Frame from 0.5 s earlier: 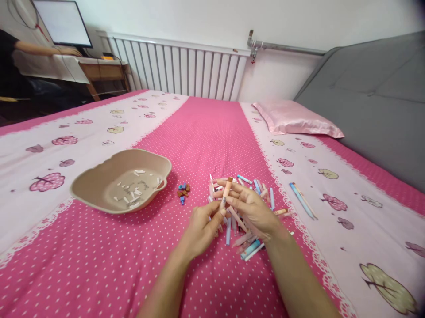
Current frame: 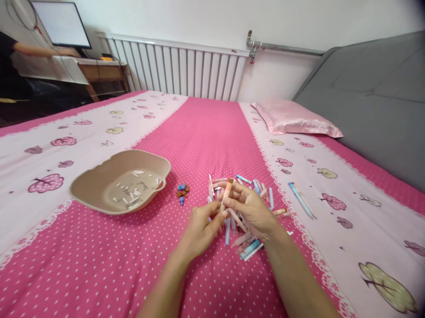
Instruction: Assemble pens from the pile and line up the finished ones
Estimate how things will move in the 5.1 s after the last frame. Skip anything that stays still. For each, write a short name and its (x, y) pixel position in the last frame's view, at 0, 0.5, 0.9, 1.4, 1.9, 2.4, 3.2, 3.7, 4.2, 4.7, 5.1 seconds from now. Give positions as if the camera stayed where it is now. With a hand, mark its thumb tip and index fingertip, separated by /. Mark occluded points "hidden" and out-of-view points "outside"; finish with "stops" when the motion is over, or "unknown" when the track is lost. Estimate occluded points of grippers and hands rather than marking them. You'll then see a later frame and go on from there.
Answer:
peach pen with brown end: (224, 201) (225, 207) (223, 206) (221, 205) (226, 208) (214, 197) (272, 172) (306, 195) stops
left hand: (228, 212)/(226, 223) (228, 207)/(233, 214) (231, 212)/(227, 212) (233, 213)/(221, 211) (229, 207)/(236, 220) (224, 202)/(221, 204) (213, 194)/(206, 193) (214, 195)/(207, 195) (216, 196)/(208, 195) (207, 194)/(202, 191) (181, 299)/(173, 259)
right hand: (222, 200)/(219, 184) (224, 199)/(221, 185) (221, 202)/(219, 189) (216, 203)/(216, 191) (223, 198)/(220, 187) (215, 203)/(215, 189) (278, 181)/(277, 179) (320, 206)/(316, 203) (312, 203)/(314, 203) (319, 221)/(343, 222) outside

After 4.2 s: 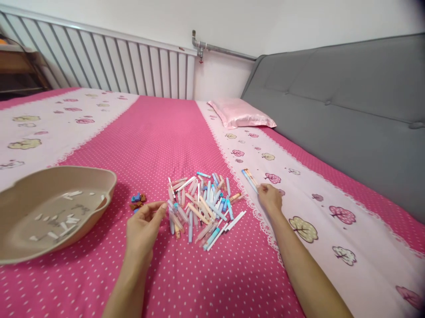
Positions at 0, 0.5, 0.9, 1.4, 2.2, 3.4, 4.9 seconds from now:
left hand: (169, 204)/(164, 204) (162, 204)/(158, 202) outside/(127, 288) outside outside unknown
right hand: (258, 187)/(260, 186) (263, 200)/(279, 196) (341, 282)/(344, 264) (357, 305)/(360, 279) (352, 304)/(355, 276) (352, 301)/(357, 279) (361, 311)/(360, 282)

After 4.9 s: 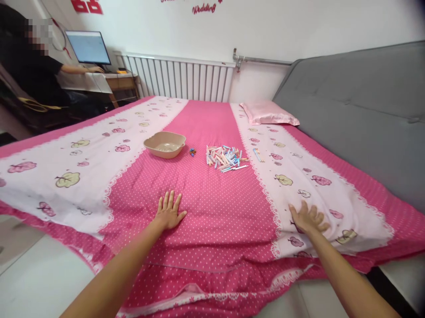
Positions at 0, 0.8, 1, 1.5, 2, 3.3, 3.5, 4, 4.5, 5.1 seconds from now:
left hand: (186, 210)/(179, 195) (185, 210)/(178, 194) (185, 210)/(178, 195) (191, 187)/(183, 188) (204, 163)/(204, 162) (213, 178)/(211, 172) unknown
right hand: (292, 204)/(304, 202) (291, 204)/(304, 202) (291, 204)/(303, 202) (273, 178)/(284, 173) (225, 154)/(225, 151) (221, 162)/(218, 158) (219, 160)/(216, 157) (213, 159)/(212, 156) (211, 160)/(210, 157) unknown

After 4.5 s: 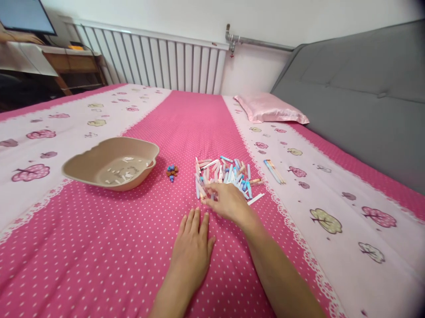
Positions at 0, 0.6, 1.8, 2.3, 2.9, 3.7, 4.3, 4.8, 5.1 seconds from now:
light blue pen barrel: hidden hidden hidden hidden hidden hidden (229, 191) (222, 185) (203, 217)

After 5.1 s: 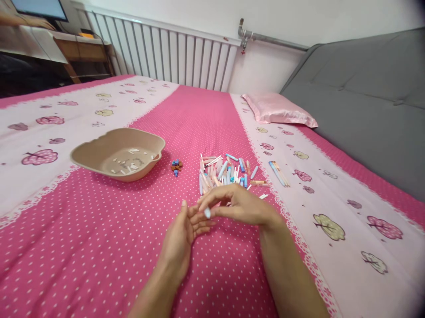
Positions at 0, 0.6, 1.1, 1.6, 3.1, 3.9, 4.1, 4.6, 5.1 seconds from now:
light blue pen barrel: (207, 212) (189, 214) (196, 212) (198, 212) (203, 212) (203, 213) (205, 213) (200, 211) (199, 211)
thin white pen refill: hidden hidden (245, 189) (251, 176) (215, 182) (206, 204) (208, 202) (201, 201) (199, 201)
left hand: (191, 202)/(209, 208) (195, 204)/(198, 208) (204, 207)/(204, 208) (208, 208)/(205, 208) (211, 213)/(210, 208) (211, 213)/(210, 209) (213, 214)/(213, 208) (208, 209)/(207, 206) (207, 209)/(205, 207)
right hand: (209, 213)/(201, 213) (236, 183)/(227, 181) (242, 188)/(248, 196) (245, 178)/(248, 188) (210, 195)/(212, 202) (215, 201)/(201, 193) (218, 203)/(203, 193) (223, 190)/(212, 172) (219, 190)/(211, 185)

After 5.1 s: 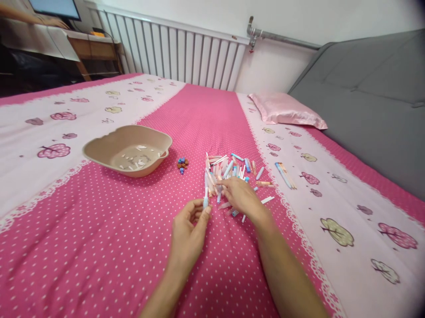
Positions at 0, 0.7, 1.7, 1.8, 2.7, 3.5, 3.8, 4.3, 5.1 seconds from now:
right hand: (225, 189)/(217, 183) (238, 190)/(234, 193) (231, 187)/(227, 187) (231, 186)/(226, 185) (220, 189)/(215, 184) (227, 187)/(217, 179) (225, 187)/(219, 184) (219, 187)/(221, 177) (226, 184)/(225, 174)

